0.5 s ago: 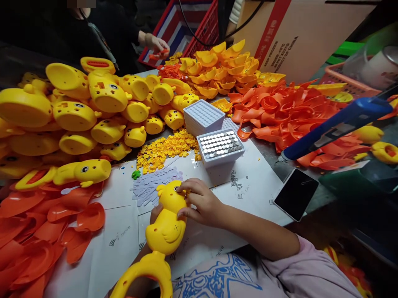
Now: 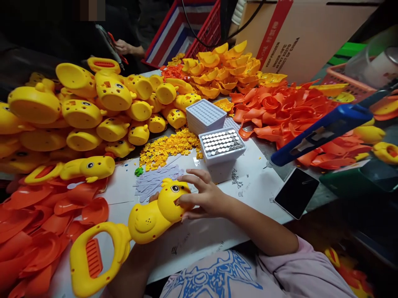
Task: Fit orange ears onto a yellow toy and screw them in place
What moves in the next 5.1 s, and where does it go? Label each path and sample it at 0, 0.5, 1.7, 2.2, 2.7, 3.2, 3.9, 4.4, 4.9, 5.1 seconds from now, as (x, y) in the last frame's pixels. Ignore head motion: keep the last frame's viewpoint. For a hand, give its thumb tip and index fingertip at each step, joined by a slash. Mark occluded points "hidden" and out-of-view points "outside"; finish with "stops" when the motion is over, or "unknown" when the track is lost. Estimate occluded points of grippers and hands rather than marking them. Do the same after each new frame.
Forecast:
yellow duck toy with loop handle: (138, 225) (162, 204) (149, 225) (169, 235) (181, 230) (112, 252) (111, 241) (128, 240) (149, 238) (159, 237)
orange plastic ear piece: hidden hidden hidden hidden hidden hidden hidden (178, 187) (189, 181) (192, 179)
right hand: (181, 220)/(177, 203) (191, 243)/(186, 226) unknown

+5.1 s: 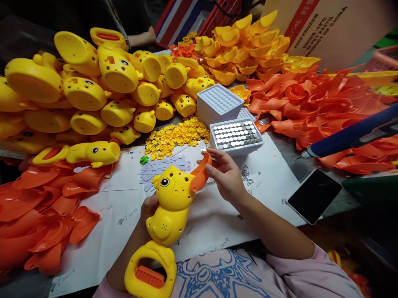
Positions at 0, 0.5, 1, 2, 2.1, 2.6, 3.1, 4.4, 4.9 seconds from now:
yellow duck toy with loop handle: (163, 229) (167, 227) (153, 228) (155, 223) (155, 218) (157, 224) (165, 225) (174, 222) (167, 226)
orange plastic ear piece: (201, 173) (197, 174) (186, 169) (171, 171) (172, 168) (182, 163) (196, 170) hidden hidden
orange plastic ear piece: hidden hidden hidden hidden hidden (274, 76) (196, 152) (183, 164) (184, 160)
left hand: (153, 196)/(175, 192) (160, 196)/(179, 189) (153, 180)/(190, 188) (134, 205)/(187, 188) (135, 198)/(185, 184) (142, 184)/(176, 177) (157, 191)/(184, 186) (183, 210)/(172, 178) (168, 200)/(173, 179)
right hand: (205, 165)/(207, 151) (200, 165)/(202, 154) (194, 180)/(194, 160) (252, 119)/(249, 142) (260, 92)/(255, 116) (258, 91)/(266, 85) (196, 146)/(198, 135) (174, 169)/(178, 157) (177, 160)/(181, 145)

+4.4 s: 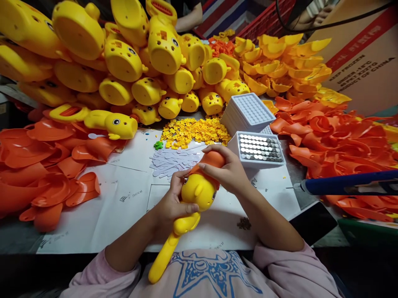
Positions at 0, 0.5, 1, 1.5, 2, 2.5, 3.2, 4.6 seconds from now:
yellow duck toy with loop handle: (187, 215) (180, 217) (153, 176) (155, 175) (152, 183) (140, 179) (187, 209) (193, 216)
orange plastic ear piece: hidden hidden (148, 127) (152, 128) (155, 125) (139, 123) (203, 157) (212, 163)
orange plastic ear piece: (208, 162) (212, 159) (122, 129) (126, 130) (130, 127) (113, 129) (181, 153) (196, 160)
left hand: (198, 206)/(190, 172) (187, 193)/(191, 173) (126, 155)/(143, 146) (118, 149)/(136, 140) (116, 149)/(133, 141) (102, 144)/(129, 137) (168, 167)/(181, 166) (187, 173)/(188, 161)
right hand: (198, 165)/(203, 154) (208, 157)/(212, 143) (175, 217)/(171, 214) (174, 207)/(171, 189) (180, 166)/(180, 169) (195, 169)/(187, 167) (226, 189)/(224, 183) (219, 191)/(216, 179)

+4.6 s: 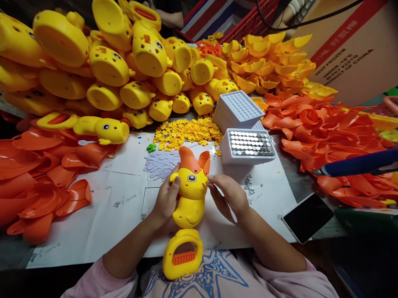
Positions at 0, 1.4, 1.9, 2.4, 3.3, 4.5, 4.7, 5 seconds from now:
yellow duck toy with loop handle: (188, 217) (187, 217) (189, 215) (196, 212) stops
orange plastic ear piece: (188, 160) (180, 164) (183, 166) (184, 162) (192, 163) (190, 161) (193, 161) (186, 169)
lavender plastic pull strip: hidden (179, 213) (181, 212) (180, 206) (188, 200) (190, 201) (195, 200) (188, 196)
blue electric screwdriver: (359, 165) (359, 165) (359, 165) (343, 179) (310, 209) (309, 210) (309, 211) (309, 216)
left hand: (179, 173)/(181, 162) (171, 179)/(176, 164) (174, 179)/(177, 162) (178, 177)/(183, 172) (185, 180)/(187, 173) (185, 177)/(185, 162) (186, 176)/(185, 162) (193, 193)/(194, 188)
right hand: (212, 189)/(207, 177) (192, 197)/(193, 170) (196, 202)/(198, 170) unknown

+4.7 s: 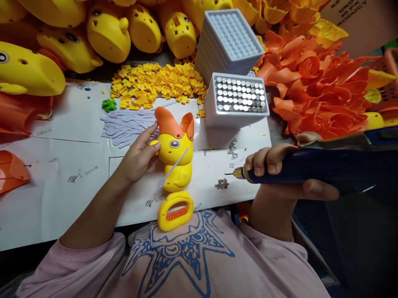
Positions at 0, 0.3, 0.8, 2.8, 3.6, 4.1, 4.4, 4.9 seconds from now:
yellow duck toy with loop handle: (177, 179) (170, 179) (170, 179) (173, 180) (184, 184) (186, 181) stops
orange plastic ear piece: (188, 126) (177, 126) (177, 126) (179, 125) (197, 134) (201, 133) (199, 130) (196, 130)
orange plastic ear piece: (168, 123) (151, 127) (151, 127) (157, 127) (170, 133) (176, 132) (173, 129) (171, 130)
lavender plastic pull strip: (173, 168) (156, 163) hidden (160, 172) (169, 174) stops
blue electric screwdriver: (320, 168) (332, 173) hidden hidden (357, 103) (334, 93) (329, 92) (322, 127)
left hand: (160, 141)/(158, 125) (163, 158)/(165, 153) (195, 186)/(195, 192) (176, 141)/(176, 137) (183, 145)/(167, 113) (181, 146)/(170, 114) (179, 143)/(167, 112) (177, 140)/(167, 111)
right hand: (319, 191)/(316, 149) (397, 218)/(395, 141) unknown

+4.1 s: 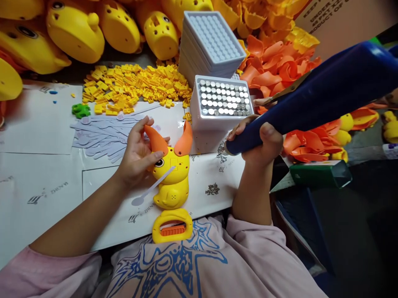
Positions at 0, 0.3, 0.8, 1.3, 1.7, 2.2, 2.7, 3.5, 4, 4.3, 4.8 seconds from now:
orange plastic ear piece: (184, 141) (182, 138) (181, 137) (176, 132) (173, 131) (174, 131) (174, 132) (175, 137) stops
orange plastic ear piece: (156, 141) (153, 138) (151, 138) (147, 138) (144, 139) (144, 139) (144, 139) (146, 141) (149, 140) (150, 139) (143, 136)
blue electric screwdriver: (314, 99) (310, 98) (306, 135) (251, 90) (240, 85) (232, 87) hidden hidden (320, 128) (320, 133) hidden
left hand: (164, 155)/(151, 120) (162, 152)/(148, 118) (160, 148)/(148, 117) (160, 148)/(147, 120) (160, 149)/(146, 122) (161, 150)/(146, 122) (160, 148)/(147, 123) (160, 149)/(146, 125) (159, 148)/(144, 125) (158, 147)/(144, 124) (168, 168)/(171, 159)
right hand: (261, 125)/(256, 117) (258, 124)/(249, 127) (373, 130)/(331, 105) unknown

